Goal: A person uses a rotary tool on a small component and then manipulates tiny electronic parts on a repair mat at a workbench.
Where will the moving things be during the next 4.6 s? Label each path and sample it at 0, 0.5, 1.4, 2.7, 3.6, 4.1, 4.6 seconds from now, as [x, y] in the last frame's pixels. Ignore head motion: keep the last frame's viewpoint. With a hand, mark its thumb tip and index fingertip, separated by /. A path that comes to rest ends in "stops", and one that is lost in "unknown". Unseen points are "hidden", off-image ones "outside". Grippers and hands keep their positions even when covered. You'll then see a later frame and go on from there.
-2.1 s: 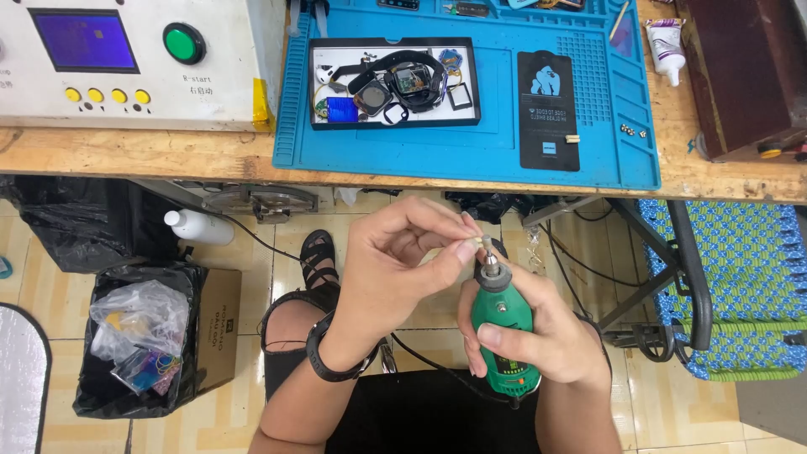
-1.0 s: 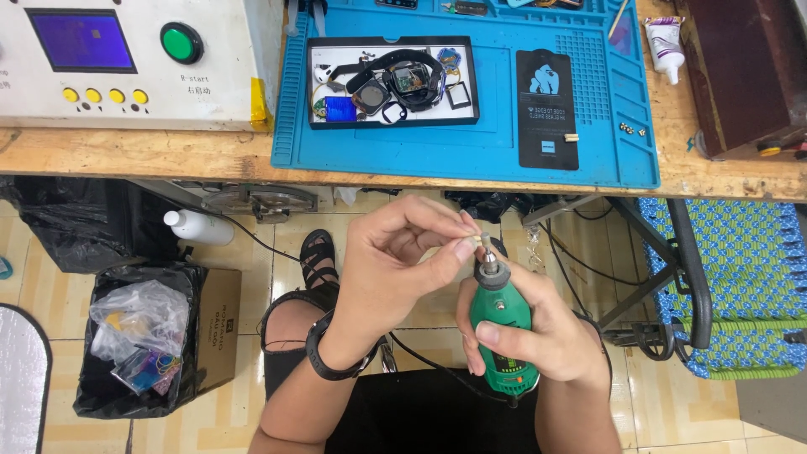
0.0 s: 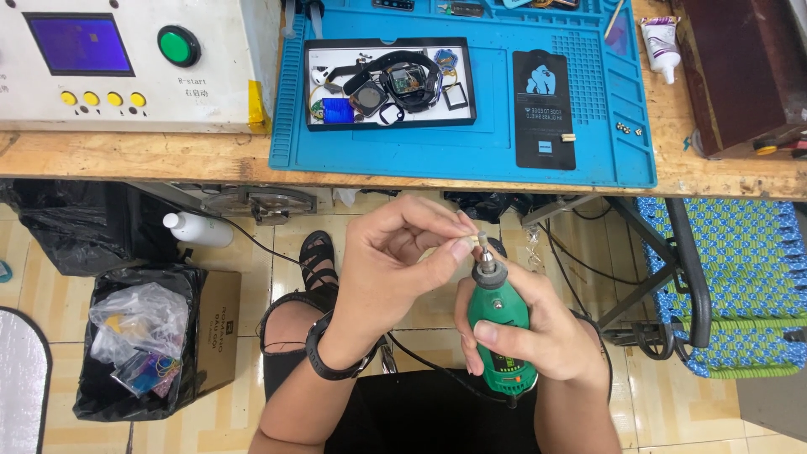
right hand: [473, 329]/[455, 305] [473, 329]/[454, 298] [473, 331]/[452, 290] [474, 329]/[459, 305] [476, 329]/[448, 277] [476, 331]/[461, 306] [475, 324]/[449, 266]

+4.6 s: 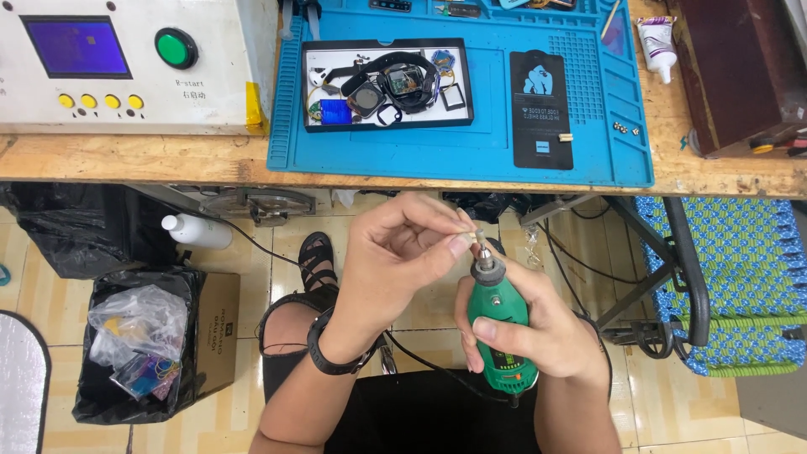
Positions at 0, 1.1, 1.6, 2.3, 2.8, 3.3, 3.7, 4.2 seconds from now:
green rotary tool: [501, 325] hidden hidden [671, 270] [622, 213] [566, 170] [483, 112] [474, 124]
small pale component: [469, 236] hidden hidden hidden hidden [517, 240] [424, 200] [364, 195]

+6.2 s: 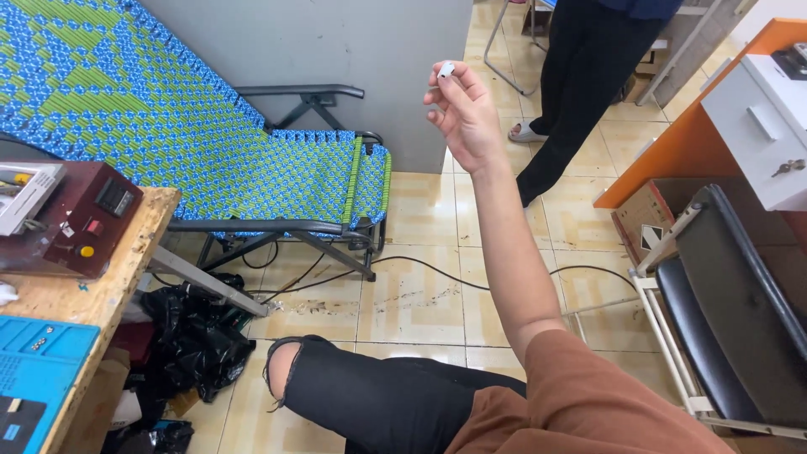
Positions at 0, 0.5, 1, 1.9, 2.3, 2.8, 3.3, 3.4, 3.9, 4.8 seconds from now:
white wireless earbud: [445, 69] [435, 70] [413, 99] [368, 147] [370, 160] [377, 167] [402, 133] [406, 129] [411, 122] [419, 132]
right hand: [440, 77]/[439, 71] [434, 81]/[439, 74] [411, 110]/[420, 103] [370, 162]/[366, 155] [373, 174]/[365, 169] [367, 185]/[359, 179] [395, 144]/[383, 137] [398, 140]/[385, 131] [405, 134]/[390, 122] [419, 142]/[414, 144]

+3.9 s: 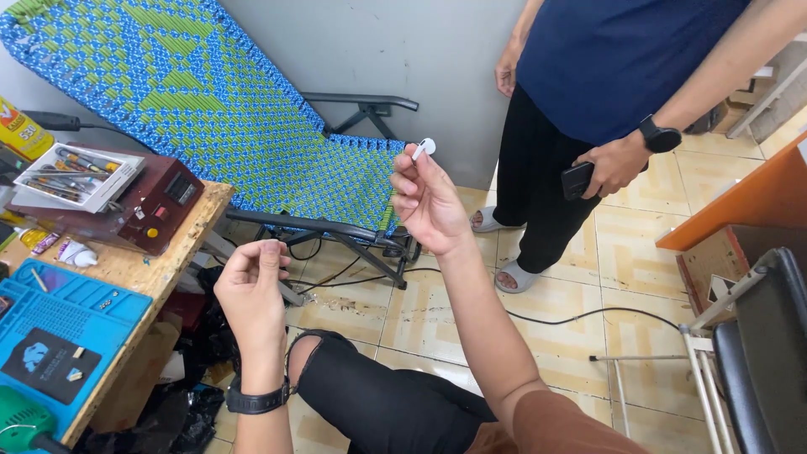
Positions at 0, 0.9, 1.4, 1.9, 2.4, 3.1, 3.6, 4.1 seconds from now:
white wireless earbud: [425, 148] [426, 160] [413, 159] [290, 204] [305, 103] outside outside outside
left hand: [270, 238]/[281, 244] [336, 273]/[336, 281] [254, 410]/[252, 427] [273, 429]/[266, 434] [267, 418]/[262, 431] [270, 419]/[266, 427] [265, 408]/[266, 418] [259, 426]/[255, 426]
right hand: [421, 157]/[407, 145] [428, 168]/[424, 169] [411, 167]/[400, 163] [299, 213]/[295, 209] [317, 116]/[313, 100] outside outside outside

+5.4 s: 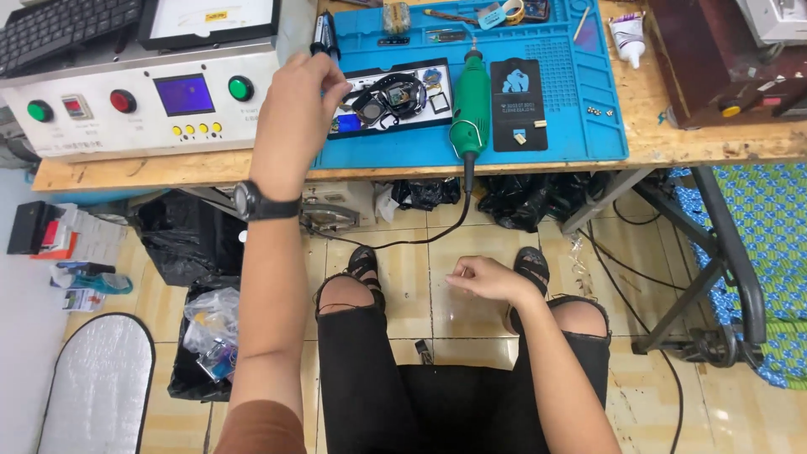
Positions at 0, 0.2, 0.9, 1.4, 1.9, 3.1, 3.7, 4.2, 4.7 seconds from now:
green rotary tool: [472, 108] [472, 108] [472, 108] [472, 108] [472, 108] [472, 108] [472, 108] [461, 111] [454, 110]
left hand: [343, 89]/[340, 94] [325, 81]/[331, 91] [310, 67]/[320, 77] [406, 106]/[390, 117] [450, 184]/[445, 156] [471, 188]/[472, 172] [474, 174]/[449, 138] [474, 154]/[461, 118] [448, 141]/[434, 115]
right hand: [446, 280]/[459, 289] [448, 275]/[459, 285] [444, 275]/[461, 288] [451, 285]/[466, 297] [513, 136]/[529, 131] [526, 126]/[528, 120] [517, 121]/[515, 126] [516, 138]/[514, 130] [528, 137]/[518, 139]

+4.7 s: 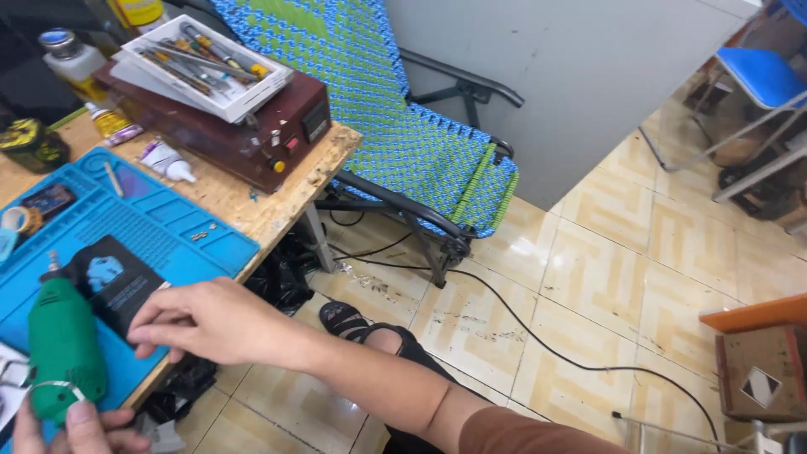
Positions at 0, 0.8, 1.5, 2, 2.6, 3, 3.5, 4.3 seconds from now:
green rotary tool: [66, 349] [106, 337] [161, 311] [155, 327] [164, 319] [167, 318] [115, 408] outside
small pale component: hidden [139, 299] [169, 296] [158, 308] [165, 298] [165, 301] hidden hidden
left hand: [78, 400]/[27, 396] [52, 439]/[19, 413] outside outside outside outside outside outside
right hand: [138, 337]/[136, 342] [84, 365]/[121, 351] [96, 346]/[145, 321] [85, 370]/[135, 335] [99, 357]/[145, 324] [100, 363]/[147, 326] outside/[61, 435] outside

